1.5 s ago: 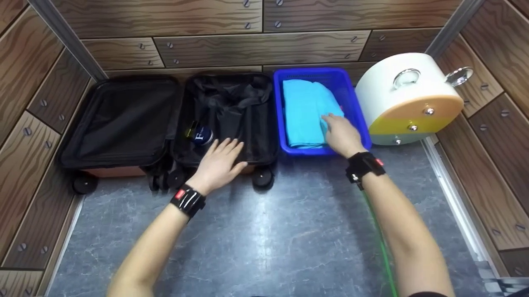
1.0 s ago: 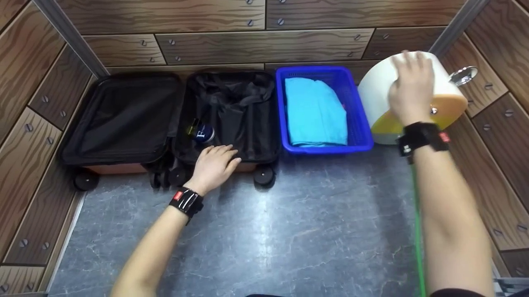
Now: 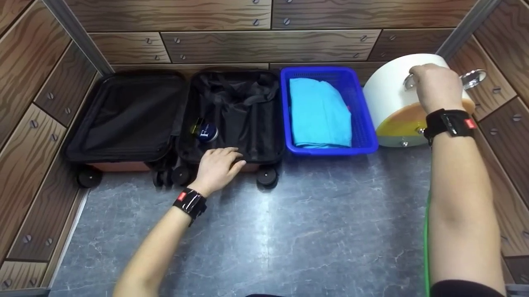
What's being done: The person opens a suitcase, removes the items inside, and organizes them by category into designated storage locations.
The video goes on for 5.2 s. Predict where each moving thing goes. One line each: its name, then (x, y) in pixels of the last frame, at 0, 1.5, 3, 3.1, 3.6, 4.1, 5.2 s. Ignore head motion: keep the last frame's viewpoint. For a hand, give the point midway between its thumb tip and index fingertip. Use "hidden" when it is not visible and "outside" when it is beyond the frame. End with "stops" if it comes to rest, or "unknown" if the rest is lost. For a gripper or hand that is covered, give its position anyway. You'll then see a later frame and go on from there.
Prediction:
white cosmetic organizer box: (415, 99) (415, 106) (423, 132) (426, 134) (430, 155) (422, 176) (382, 196)
orange drawer: (428, 115) (425, 120) (439, 151) (440, 154) (440, 173) (424, 190) (352, 192)
yellow drawer: (409, 130) (417, 136) (429, 166) (431, 169) (427, 189) (408, 204) (337, 201)
pale green drawer: (403, 141) (408, 148) (416, 176) (417, 179) (411, 197) (393, 210) (328, 206)
right hand: (418, 85) (424, 94) (427, 121) (427, 125) (434, 133) (415, 143) (378, 142)

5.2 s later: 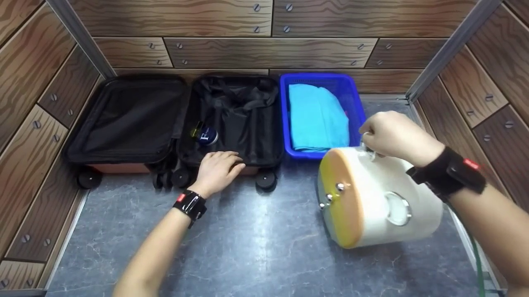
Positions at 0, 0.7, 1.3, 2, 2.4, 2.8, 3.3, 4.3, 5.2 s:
orange drawer: (349, 194) (335, 190) (335, 190) (335, 190) (335, 190) (336, 190) (332, 189) (317, 188) (316, 189)
yellow drawer: (335, 200) (324, 198) (331, 236) stops
left hand: (251, 166) (251, 166) (252, 165) (299, 177) (330, 183) (338, 186) (332, 185) (295, 185) (276, 170)
right hand: (375, 145) (371, 142) (376, 161) (376, 179) stops

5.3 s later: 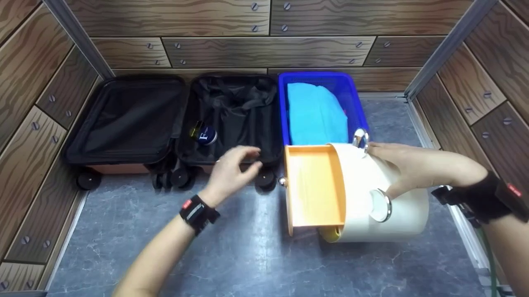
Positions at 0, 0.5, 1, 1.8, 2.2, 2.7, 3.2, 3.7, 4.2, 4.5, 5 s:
round dark blue cosmetic jar: (207, 135) hidden hidden (210, 145) (211, 145) (243, 122) (284, 125) (317, 179) (319, 194) (326, 191) (326, 191)
left hand: (267, 160) (226, 129) (222, 134) (219, 146) (223, 144) (254, 125) (297, 127) (326, 180) (321, 192) (329, 186) (288, 174)

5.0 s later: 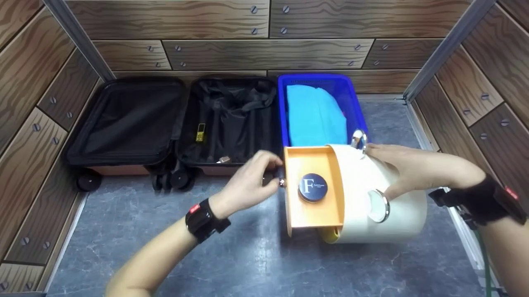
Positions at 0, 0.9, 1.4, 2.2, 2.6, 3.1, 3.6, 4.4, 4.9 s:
orange drawer: (314, 187) (325, 188) (335, 189) stops
yellow drawer: (330, 235) (330, 235) (330, 235) (323, 201) (315, 195) (306, 194) stops
left hand: (287, 175) (320, 185) (336, 186) (327, 195) (313, 196) (288, 196) (267, 168) (237, 165) (235, 165)

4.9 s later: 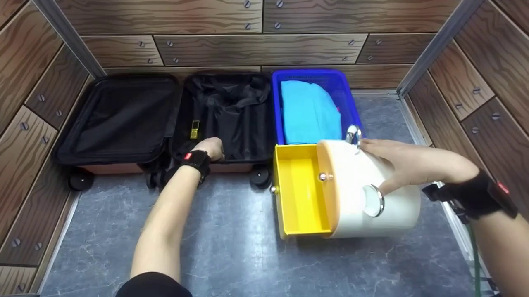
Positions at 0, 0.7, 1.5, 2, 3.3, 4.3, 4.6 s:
yellow drawer: (301, 190) (301, 190) (301, 190) (301, 190) (306, 189) (317, 196) (318, 195)
small pink nail polish bottle: hidden (273, 126) (306, 202) (309, 199) (312, 196) hidden hidden
left hand: (231, 162) (284, 135) (314, 207) (314, 201) (293, 190) (320, 193) (314, 198)

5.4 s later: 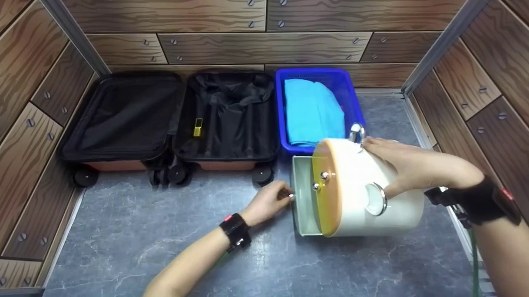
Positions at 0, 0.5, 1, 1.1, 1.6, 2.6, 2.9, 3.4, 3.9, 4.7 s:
black and gold lipstick: (198, 127) (198, 127) (198, 127) (198, 127) (198, 127) hidden hidden (223, 118) (299, 178) (307, 198)
left hand: (300, 198) (283, 199) (251, 146) (235, 132) (214, 139) unknown

